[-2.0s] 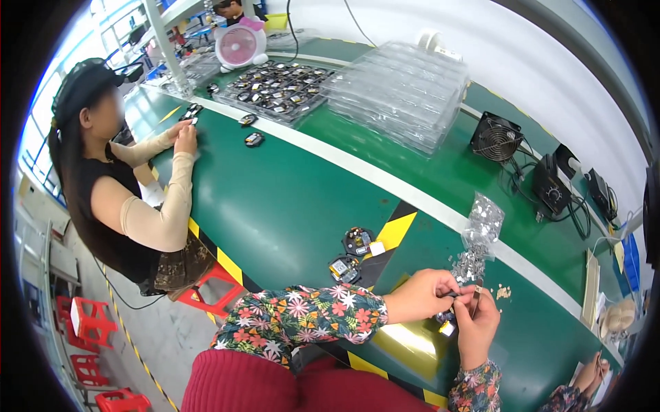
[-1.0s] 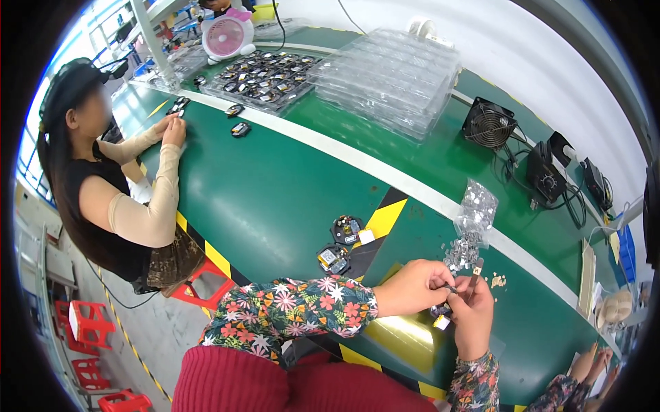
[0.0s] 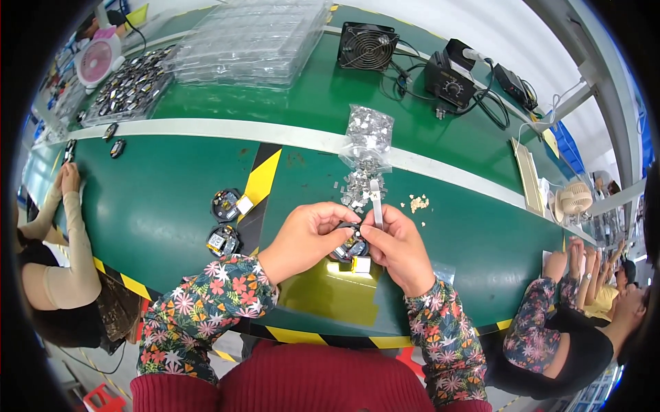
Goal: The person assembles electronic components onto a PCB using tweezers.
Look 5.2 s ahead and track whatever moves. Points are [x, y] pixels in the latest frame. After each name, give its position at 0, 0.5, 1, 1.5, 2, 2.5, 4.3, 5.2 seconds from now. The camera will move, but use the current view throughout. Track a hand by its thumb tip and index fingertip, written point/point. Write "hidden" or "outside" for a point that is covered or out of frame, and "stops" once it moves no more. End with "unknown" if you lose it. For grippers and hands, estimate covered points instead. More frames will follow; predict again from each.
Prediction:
metal tweezers: [377, 209] [374, 212] [469, 215] [431, 311] [433, 300] [432, 297] [416, 266] [417, 268]
round black PCB assembly with battery: [350, 243] [347, 241] [348, 247] [349, 304] [353, 306] [353, 304] [351, 302] [355, 299]
yellow and clear film sheet: [356, 291] [356, 291] [356, 291] [365, 269] [364, 268] [344, 294] stops
left hand: [356, 234]/[364, 223] [355, 233]/[363, 222] [357, 240]/[364, 233] [359, 305]/[369, 299] [360, 306]/[371, 298] [360, 304]/[370, 298] [358, 299]/[374, 298] [370, 295]/[377, 291]
right hand: [368, 227]/[371, 226] [364, 229]/[368, 224] [467, 207]/[444, 215] [423, 311]/[419, 304] [421, 301]/[420, 295] [420, 297]/[420, 286] [401, 276]/[406, 257] [398, 281]/[404, 263]

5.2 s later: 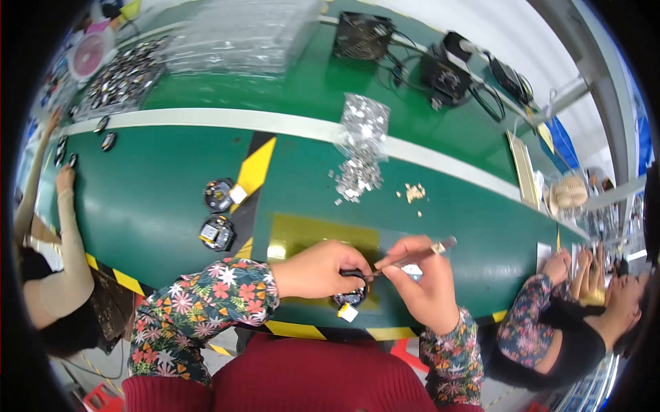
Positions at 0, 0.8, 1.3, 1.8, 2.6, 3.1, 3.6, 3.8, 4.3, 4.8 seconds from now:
metal tweezers: [412, 257] [363, 238] [361, 240] [373, 236] [391, 230] [377, 241] [405, 217] [484, 225] [471, 221] [355, 254]
round black PCB assembly with battery: [350, 289] [345, 255] [353, 253] [351, 251] [349, 240] [346, 257] [384, 227] [475, 227] [476, 243] [476, 265]
left hand: [366, 285]/[372, 281] [354, 236]/[366, 235] [359, 244]/[372, 234] [358, 240]/[369, 230] [352, 238]/[367, 223] [359, 240]/[368, 233] [377, 234]/[384, 216] [380, 243]/[384, 231] [383, 250]/[382, 248] [362, 249]/[371, 244]
right hand: [393, 271]/[400, 252] [383, 255]/[367, 240] [390, 260]/[368, 242] unknown

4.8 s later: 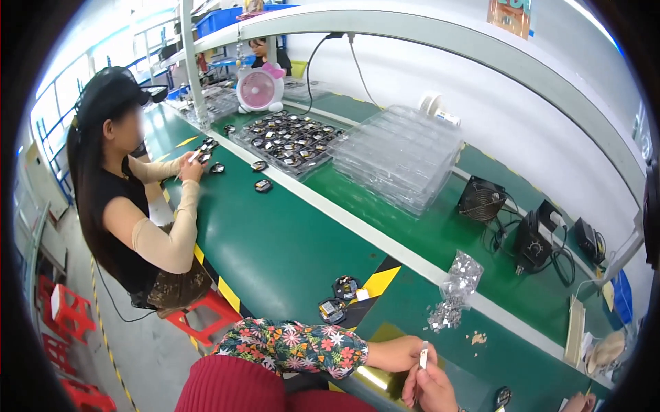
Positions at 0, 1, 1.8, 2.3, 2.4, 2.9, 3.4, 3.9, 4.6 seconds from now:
metal tweezers: [422, 366] [425, 367] [426, 367] [429, 370] [425, 373] [426, 362] [449, 344] [455, 341] [446, 342]
round black PCB assembly with battery: [346, 287] [346, 287] [346, 287] [346, 287] [346, 287] [355, 291] [408, 317] [427, 348] [418, 351]
left hand: [425, 366]/[433, 366] [433, 361]/[437, 366] [437, 359]/[435, 365] [437, 357]/[440, 362] [442, 351]/[443, 358] [366, 301]/[369, 284] [412, 330]/[423, 296] [426, 364]/[448, 332] [421, 355]/[437, 339]
right hand: [424, 369]/[413, 381] [434, 363]/[416, 369] [435, 366]/[417, 375] [439, 364]/[419, 372] [439, 363]/[418, 373] [436, 361]/[420, 370] [437, 358]/[431, 358] [438, 352]/[444, 346] [434, 354]/[438, 348]

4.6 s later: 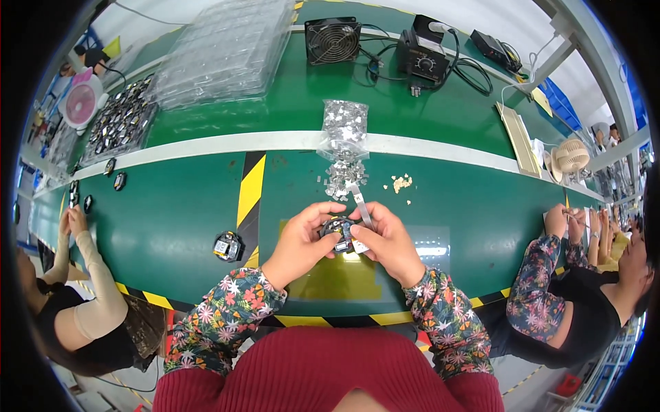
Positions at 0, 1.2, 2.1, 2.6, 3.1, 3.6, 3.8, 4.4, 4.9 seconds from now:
metal tweezers: [362, 209] [352, 230] [356, 230] [357, 232] [359, 231] [352, 233] [349, 240] [347, 244] [416, 206]
round black PCB assembly with battery: [338, 235] [343, 242] [346, 240] [349, 242] [350, 241] [349, 243] [345, 247] [347, 251] [344, 243]
left hand: [344, 238]/[350, 211] [344, 237]/[351, 221] [342, 237]/[352, 221] [346, 239]/[354, 221] [346, 237]/[355, 221] [346, 234]/[354, 221] [344, 225]/[350, 227] [349, 236]/[355, 231] [344, 231]/[349, 227]
right hand: [357, 229]/[358, 219] [357, 236]/[362, 228] [360, 234]/[361, 227] [362, 234]/[362, 227] [366, 233]/[363, 223] [366, 236]/[362, 226] [364, 241]/[358, 232] [363, 241]/[358, 230] [415, 204]/[395, 211]

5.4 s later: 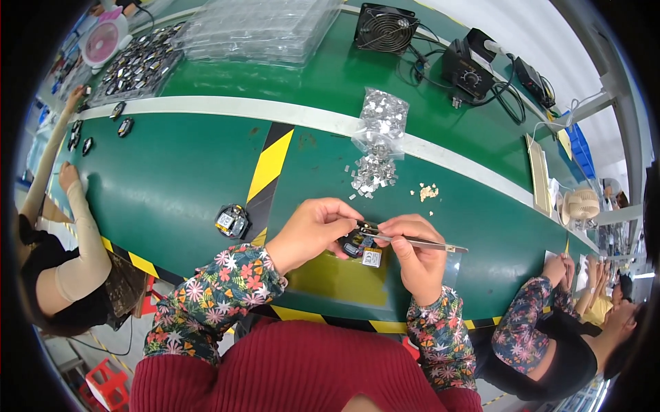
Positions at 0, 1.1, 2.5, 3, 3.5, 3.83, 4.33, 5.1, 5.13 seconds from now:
metal tweezers: [415, 242] [407, 255] [408, 228] [404, 224] [401, 221] [407, 219] [412, 231] stops
right hand: [397, 238]/[393, 233] [382, 244]/[385, 240] [397, 223]/[389, 220] [396, 219]/[384, 218] [394, 218]/[382, 219] [405, 215]/[393, 217] [398, 229]/[390, 225] [391, 229]/[385, 223] [392, 226]/[386, 220]

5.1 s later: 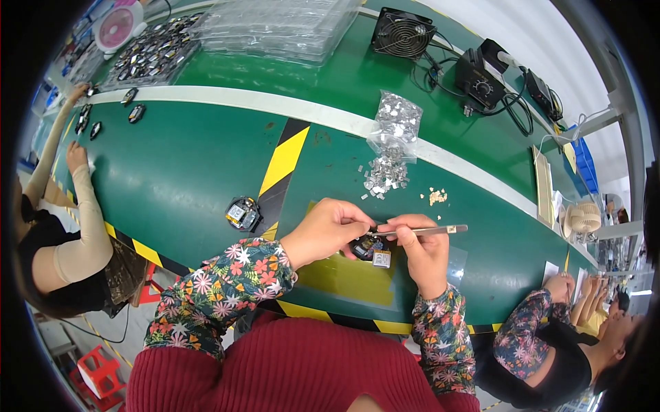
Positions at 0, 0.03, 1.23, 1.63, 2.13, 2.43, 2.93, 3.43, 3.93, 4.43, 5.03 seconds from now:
metal tweezers: [421, 232] [421, 230] [411, 223] [433, 215] [461, 202] [435, 205] [430, 212] [428, 219] [426, 225] [442, 214] [466, 203]
round black PCB assembly with battery: [367, 244] [367, 244] [362, 233] [363, 235] [376, 243] [361, 236] [363, 237] [363, 237] [365, 239] [368, 236] [409, 226]
left hand: [373, 225]/[378, 230] [373, 225]/[378, 230] [366, 211]/[373, 223] [368, 218]/[378, 221] [379, 234]/[391, 230] [361, 227]/[375, 224] [364, 228]/[378, 225] [361, 229]/[377, 226] [363, 230]/[379, 224] [368, 227]/[385, 221] [422, 212]/[429, 200]
right hand: [401, 230]/[396, 224] [403, 227]/[397, 221] [402, 216]/[395, 207] [433, 209]/[420, 203] [467, 196]/[450, 194] [426, 203]/[421, 200] [420, 212]/[417, 205] [418, 219]/[414, 211] [418, 222]/[416, 215] [437, 211]/[432, 203] [470, 197]/[461, 191]

